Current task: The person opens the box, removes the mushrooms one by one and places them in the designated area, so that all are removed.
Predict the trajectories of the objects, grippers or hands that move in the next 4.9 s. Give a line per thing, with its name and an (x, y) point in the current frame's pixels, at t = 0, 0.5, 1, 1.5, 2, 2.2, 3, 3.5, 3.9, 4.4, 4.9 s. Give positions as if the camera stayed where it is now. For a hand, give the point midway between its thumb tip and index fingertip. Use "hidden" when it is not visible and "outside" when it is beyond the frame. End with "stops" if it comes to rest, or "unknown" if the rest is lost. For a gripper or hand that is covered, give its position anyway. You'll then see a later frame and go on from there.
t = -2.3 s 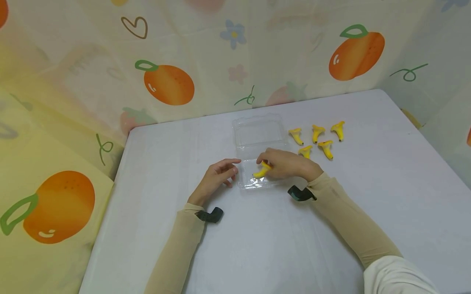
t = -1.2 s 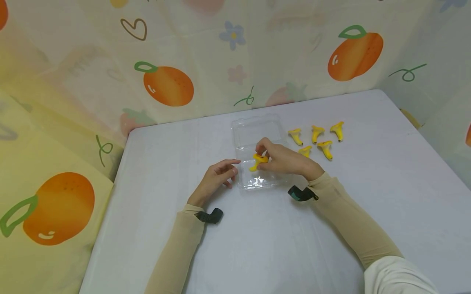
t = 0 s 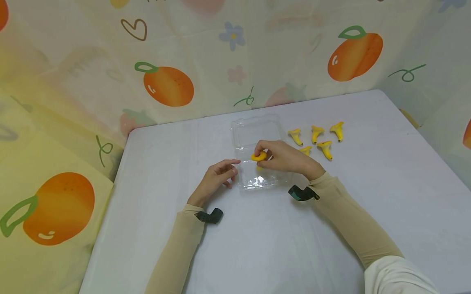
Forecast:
yellow chanterelle mushroom: (260, 158) (259, 156) (260, 153) (260, 150) (263, 148) (265, 147) (279, 142) (289, 138) (298, 135) (308, 132) (315, 131)
right hand: (253, 162) (250, 159) (251, 155) (251, 151) (256, 150) (258, 149) (272, 144) (282, 140) (290, 138) (299, 136) (306, 134)

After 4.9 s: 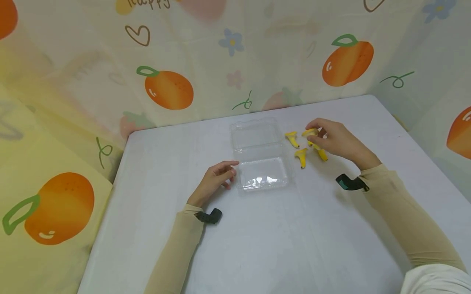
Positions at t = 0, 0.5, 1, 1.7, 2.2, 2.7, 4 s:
yellow chanterelle mushroom: (311, 133) (320, 131) (329, 130) (338, 134) (342, 140) (342, 145) (342, 147)
right hand: (302, 136) (311, 134) (319, 133) (328, 135) (331, 137) (332, 141) (332, 146)

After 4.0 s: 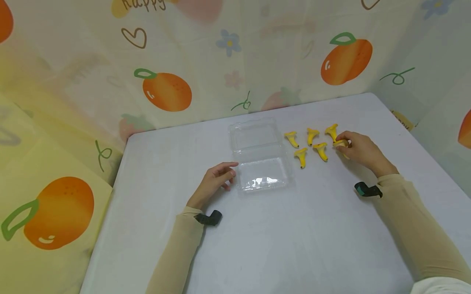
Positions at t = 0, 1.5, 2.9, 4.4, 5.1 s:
right hand: (331, 145) (329, 145) (329, 147) (321, 137) (323, 135)

